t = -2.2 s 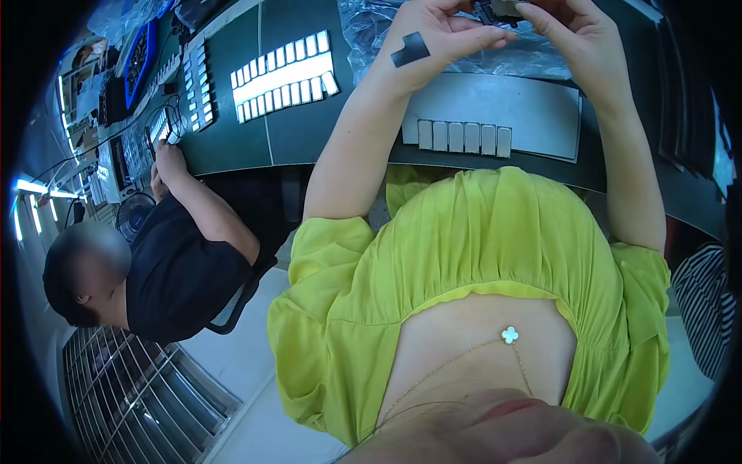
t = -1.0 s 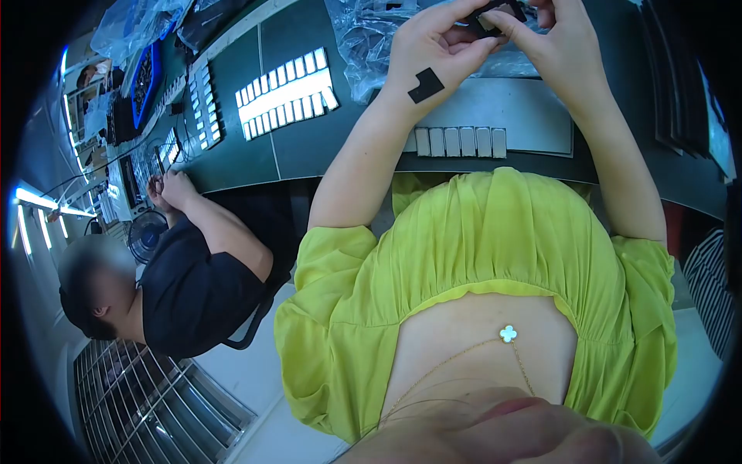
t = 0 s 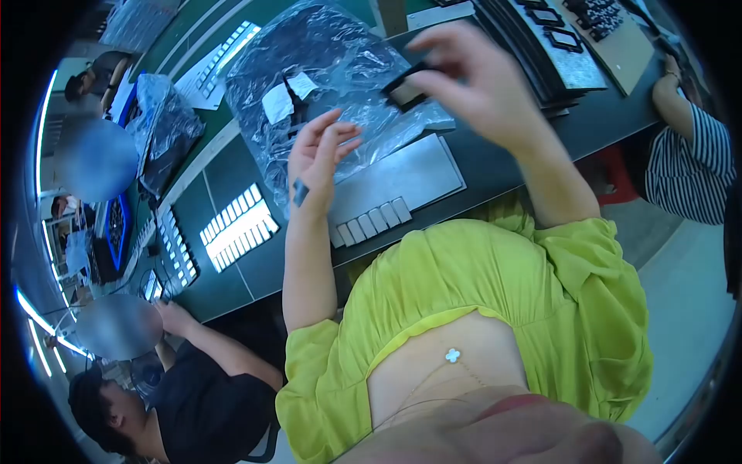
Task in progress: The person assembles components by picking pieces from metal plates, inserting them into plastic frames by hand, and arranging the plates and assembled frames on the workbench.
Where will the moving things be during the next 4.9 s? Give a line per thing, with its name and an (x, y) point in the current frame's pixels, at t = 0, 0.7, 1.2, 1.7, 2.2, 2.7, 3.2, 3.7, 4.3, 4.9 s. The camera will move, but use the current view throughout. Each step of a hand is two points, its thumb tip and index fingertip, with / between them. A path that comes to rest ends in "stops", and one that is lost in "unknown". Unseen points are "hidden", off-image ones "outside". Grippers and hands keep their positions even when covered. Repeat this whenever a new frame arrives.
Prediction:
black plastic frame with metal insert: (408, 89) (565, 66) (568, 64) (570, 66) (567, 65) (567, 65) (555, 60) (546, 62) (541, 64) (549, 53)
stack of metal plates holding black frames: (543, 46) (543, 46) (543, 46) (543, 46) (543, 46) (530, 41) (528, 40) (522, 39) (516, 40) (521, 31)
bare metal plate: hidden hidden hidden hidden hidden hidden hidden outside outside (588, 103)
right hand: (422, 77)/(419, 51) (582, 59)/(609, 45) (565, 64)/(598, 36) (566, 67)/(605, 38) (571, 58)/(593, 39) (592, 45)/(563, 60) (579, 40)/(548, 38) outside outside (601, 86)/(593, 78)

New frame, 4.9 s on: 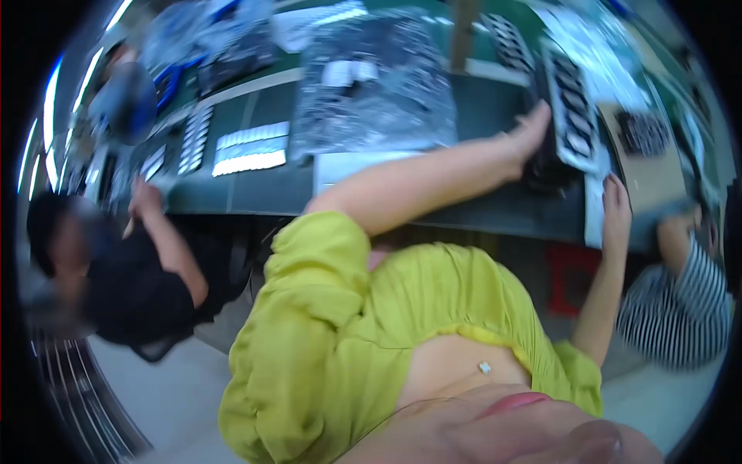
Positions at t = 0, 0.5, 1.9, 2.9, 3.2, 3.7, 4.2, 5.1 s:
black plastic frame with metal insert: (581, 145) (581, 139) (585, 140) (400, 32) outside hidden hidden hidden
stack of metal plates holding black frames: (565, 116) (562, 116) (563, 123) (357, 44) outside outside (369, 5) (367, 1)
bare metal plate: (596, 203) hidden (606, 173) (606, 173) (606, 173) hidden hidden hidden
left hand: (545, 99)/(567, 122) (546, 100)/(530, 113) (538, 107)/(539, 118) (293, 37)/(346, 33) outside outside outside outside/(374, 4)
right hand: (608, 184)/(607, 177) (585, 117)/(562, 106) (582, 136)/(561, 120) (374, 23)/(350, 31) outside outside outside outside

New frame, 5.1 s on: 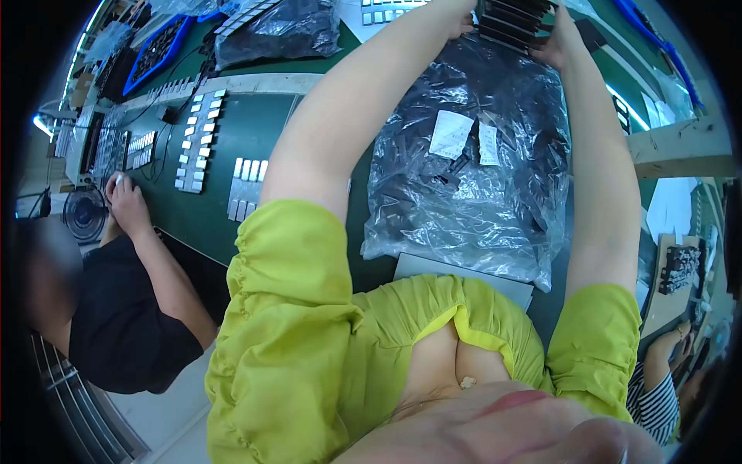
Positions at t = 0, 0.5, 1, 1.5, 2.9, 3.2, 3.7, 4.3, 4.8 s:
stack of metal plates holding black frames: (514, 19) (504, 6) (504, 6) (504, 6) (514, 1) (522, 10) (528, 8) (521, 11) (521, 11)
left hand: outside/(504, 15) (479, 65)/(473, 43) (482, 60)/(476, 36) (480, 60)/(484, 43) (498, 2)/(488, 24) outside/(497, 15) outside/(512, 18) outside unknown
right hand: (548, 5)/(524, 11) (511, 53)/(539, 46) (503, 48)/(532, 41) (508, 42)/(529, 41) (525, 49)/(534, 34) (525, 52)/(538, 43) (535, 30)/(559, 10) (566, 20)/outside unknown

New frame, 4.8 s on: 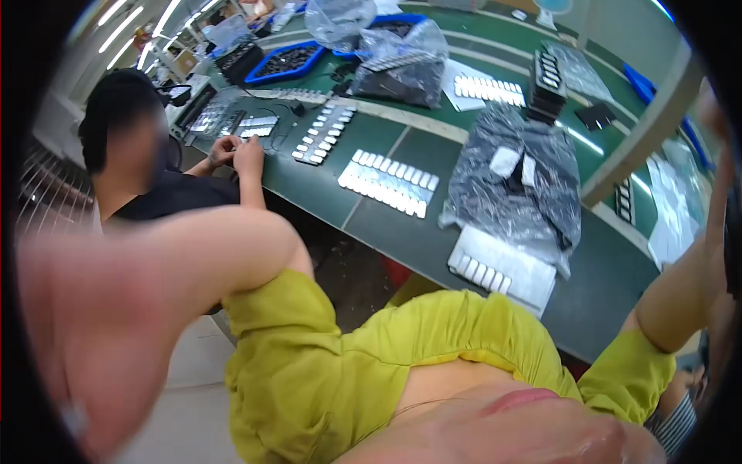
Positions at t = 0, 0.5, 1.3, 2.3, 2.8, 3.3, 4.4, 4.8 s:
bare metal plate: (643, 325) (643, 325) (642, 321) (608, 292) (616, 299) (613, 311) stops
left hand: (162, 94)/(187, 52) (235, 151)/(233, 150) (245, 146)/(240, 145) (412, 251)/(415, 237) (424, 255)/(429, 243) (452, 255)/(446, 236) (448, 253)/(456, 248) (447, 253)/(455, 248)

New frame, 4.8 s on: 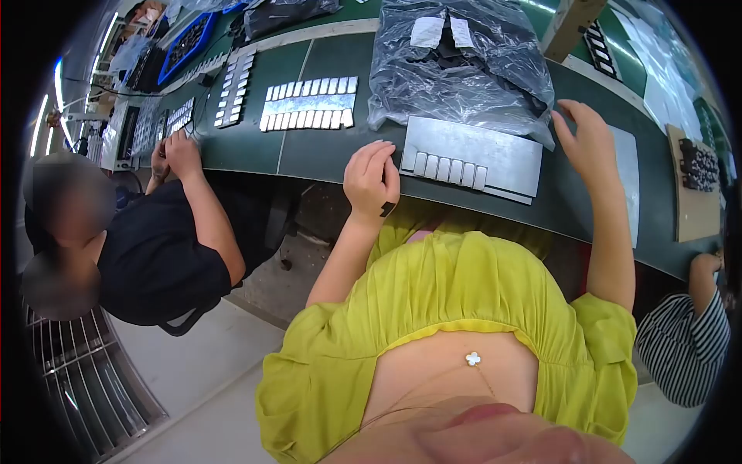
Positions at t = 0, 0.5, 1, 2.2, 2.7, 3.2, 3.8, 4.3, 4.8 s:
metal plate with six silver pieces: (472, 157) (463, 155) (468, 152) (511, 129) (513, 130) (514, 132) (514, 132) (514, 131) (464, 162)
bare metal plate: (626, 180) (626, 180) (626, 180) (626, 180) (626, 180) (624, 174) (419, 171) (434, 178) (380, 144)
bare metal plate: (508, 196) (508, 196) (508, 196) (419, 170) (522, 165) (444, 153) (367, 148) stops
left hand: (387, 157)/(392, 148) (394, 161)/(390, 145) (391, 149)/(392, 133) (355, 156)/(364, 151) (470, 118)/(479, 122) (380, 132)/(386, 128) (356, 181)/(361, 160) (428, 205)/(430, 172) (406, 187)/(389, 166)
right hand: (558, 115)/(563, 106) (512, 196)/(509, 139) (511, 198)/(514, 151) (522, 166)/(548, 140) (602, 193)/(575, 179) (610, 201)/(638, 192) (457, 212)/(460, 167) (539, 154)/(553, 139) (517, 163)/(510, 162)

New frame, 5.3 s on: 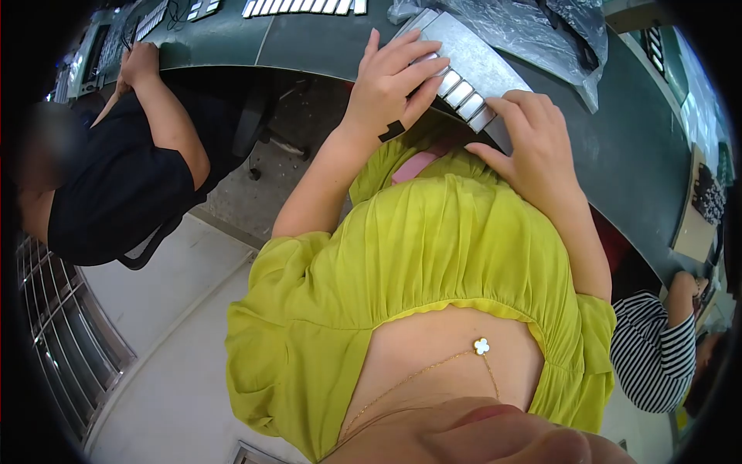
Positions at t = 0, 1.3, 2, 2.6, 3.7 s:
metal plate with six silver pieces: (473, 73) (495, 94) (478, 81) (570, 88) (552, 110)
bare metal plate: (423, 22) (423, 22) (419, 40) (524, 9) hidden
bare metal plate: (412, 23) (412, 23) (412, 23) (477, 97) (648, 162)
left hand: (434, 79)/(445, 62) (372, 76)/(369, 55) (396, 80)/(401, 75) (503, 145)/(521, 133) (507, 77)/(526, 71)
right hand: (485, 146)/(496, 104) (573, 98)/(577, 80) (496, 144)/(520, 79) (571, 146)/(606, 103) (659, 187)/(663, 177)

